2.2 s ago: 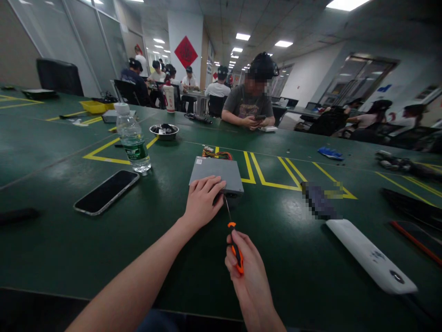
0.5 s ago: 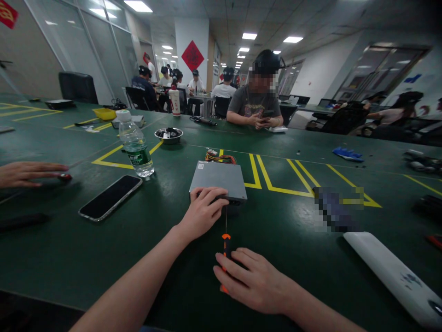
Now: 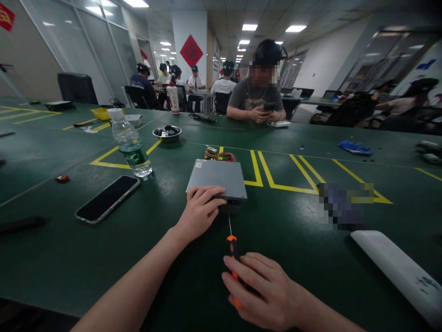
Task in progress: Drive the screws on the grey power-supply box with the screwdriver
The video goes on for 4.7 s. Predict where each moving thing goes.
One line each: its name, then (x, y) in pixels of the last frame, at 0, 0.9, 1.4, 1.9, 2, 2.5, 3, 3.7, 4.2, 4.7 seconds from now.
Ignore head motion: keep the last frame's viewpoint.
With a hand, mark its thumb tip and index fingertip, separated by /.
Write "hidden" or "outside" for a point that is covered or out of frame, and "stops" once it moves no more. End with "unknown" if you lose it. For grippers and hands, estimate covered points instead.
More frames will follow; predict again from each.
orange and black screwdriver: (232, 248) (237, 243) (237, 243) (227, 246) (224, 245) (222, 246) stops
left hand: (217, 204)/(226, 203) (217, 202)/(224, 200) (218, 203)/(227, 195) (217, 202)/(228, 194) stops
right hand: (237, 296)/(224, 281) (244, 287)/(231, 274) (243, 288)/(233, 272) (221, 293)/(223, 280) (218, 296)/(212, 275) (215, 296)/(211, 272) (214, 299)/(210, 274) (217, 290)/(212, 277) (217, 290)/(209, 276) (218, 290)/(208, 276)

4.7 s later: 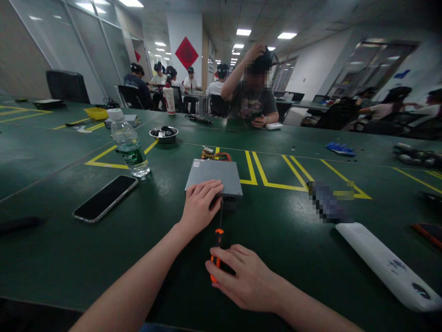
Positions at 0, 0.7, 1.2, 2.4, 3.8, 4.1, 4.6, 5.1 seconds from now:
right hand: (217, 279)/(207, 266) (217, 281)/(216, 272) (215, 285)/(216, 268) (215, 287)/(210, 264) (218, 279)/(220, 271) (216, 286)/(209, 266) (213, 286)/(208, 263) (212, 289)/(208, 264)

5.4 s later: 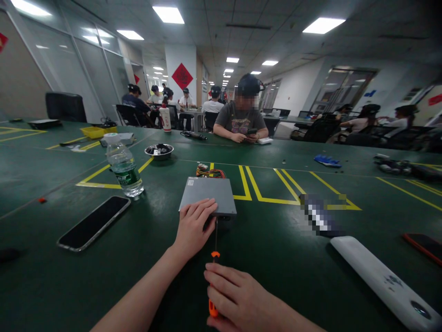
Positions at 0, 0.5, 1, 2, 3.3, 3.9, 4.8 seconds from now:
right hand: (206, 322)/(206, 296) (207, 321)/(203, 296) (205, 326)/(211, 299) (210, 321)/(212, 300) (215, 328)/(212, 300) (208, 321)/(210, 300) (210, 321)/(212, 304)

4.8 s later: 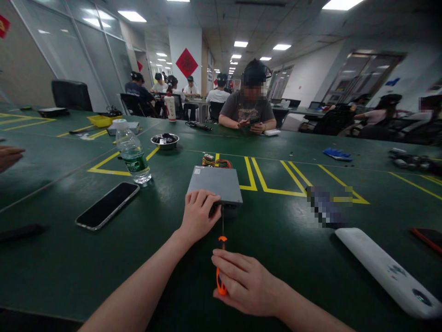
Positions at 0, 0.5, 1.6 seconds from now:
right hand: (218, 294)/(219, 280) (217, 292)/(220, 282) (218, 284)/(226, 282)

